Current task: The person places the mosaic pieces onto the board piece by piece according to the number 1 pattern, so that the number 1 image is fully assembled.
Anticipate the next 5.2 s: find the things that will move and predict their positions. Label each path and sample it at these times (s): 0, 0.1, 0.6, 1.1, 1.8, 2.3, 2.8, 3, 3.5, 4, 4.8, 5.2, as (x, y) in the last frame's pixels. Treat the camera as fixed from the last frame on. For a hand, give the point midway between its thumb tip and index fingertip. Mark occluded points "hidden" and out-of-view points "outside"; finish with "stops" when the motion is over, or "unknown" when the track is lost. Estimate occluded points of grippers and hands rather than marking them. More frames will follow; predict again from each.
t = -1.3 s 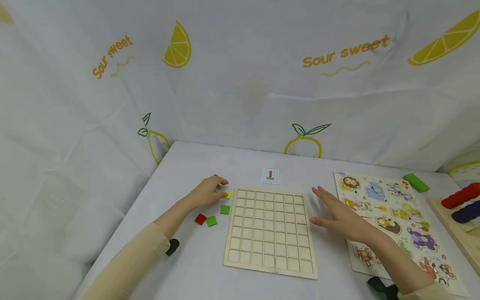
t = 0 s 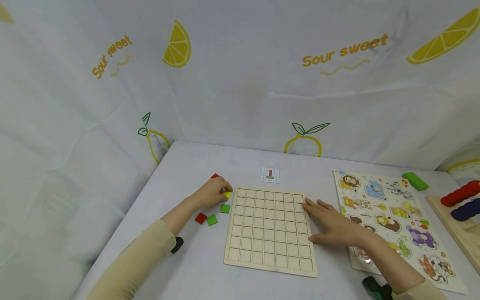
yellow mosaic tile: (228, 195) (228, 195) (228, 194) (229, 193) (245, 190) (256, 195) (261, 202) stops
left hand: (236, 196) (236, 196) (236, 196) (236, 193) (253, 188) (264, 193) (268, 201) (268, 201) (268, 203) (269, 203) (268, 202) (263, 193)

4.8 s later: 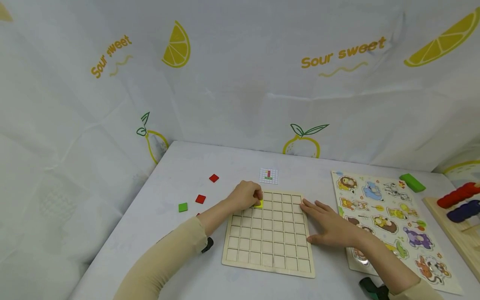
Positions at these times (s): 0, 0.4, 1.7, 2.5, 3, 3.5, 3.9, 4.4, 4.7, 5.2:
red mosaic tile: (214, 178) (214, 178) (214, 178) (214, 178) (213, 178) (213, 178) (214, 177) (230, 177) (242, 182) (261, 191)
left hand: (267, 203) (261, 194) (218, 170) (219, 178) (219, 179) (218, 179) (220, 176) (236, 176) (248, 180) (267, 190)

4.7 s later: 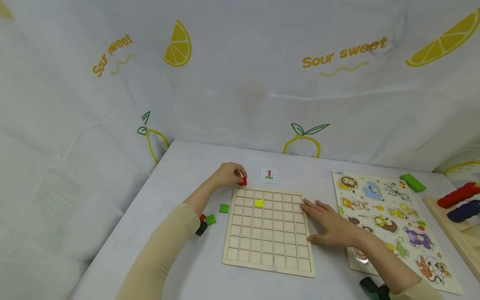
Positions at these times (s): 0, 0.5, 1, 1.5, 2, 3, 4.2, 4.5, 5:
red mosaic tile: (243, 182) (262, 191) (269, 200) stops
left hand: (249, 179) (268, 189) (275, 198) (275, 201) (275, 202) (233, 168) (207, 198) stops

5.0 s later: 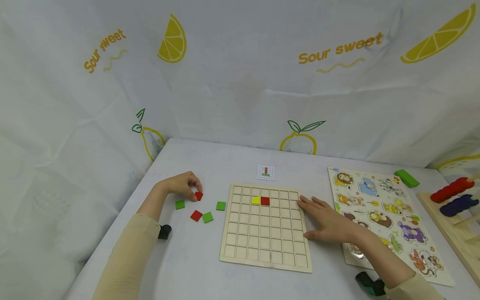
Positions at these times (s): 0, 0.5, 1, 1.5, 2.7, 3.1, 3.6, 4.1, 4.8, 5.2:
red mosaic tile: (199, 196) (199, 196) (212, 192) (236, 199) (266, 210) stops
left hand: (203, 197) (203, 197) (219, 193) (243, 199) (273, 207) (272, 209) (272, 210) (271, 209) (252, 200) (219, 203)

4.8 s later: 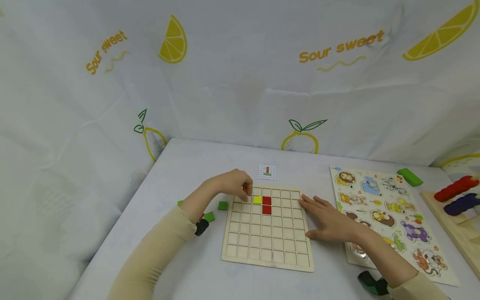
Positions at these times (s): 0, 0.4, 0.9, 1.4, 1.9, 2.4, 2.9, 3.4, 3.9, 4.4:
red mosaic tile: (198, 214) (198, 214) (198, 214) (198, 214) (199, 215) (200, 215) (200, 211) (206, 201) (224, 202) (243, 212)
left hand: (254, 199) (220, 203) (205, 212) (204, 216) (204, 216) (204, 216) (205, 209) (213, 200) (232, 202) (254, 211)

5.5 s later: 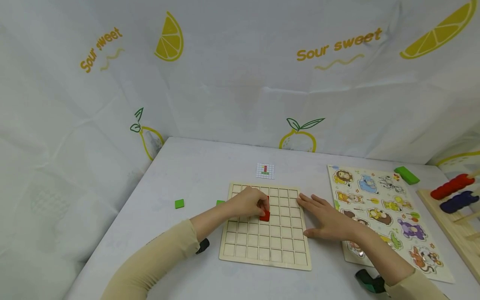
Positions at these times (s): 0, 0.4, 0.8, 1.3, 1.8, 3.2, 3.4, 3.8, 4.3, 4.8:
left hand: (271, 215) (272, 217) (271, 219) (271, 219) (271, 219) (226, 205) stops

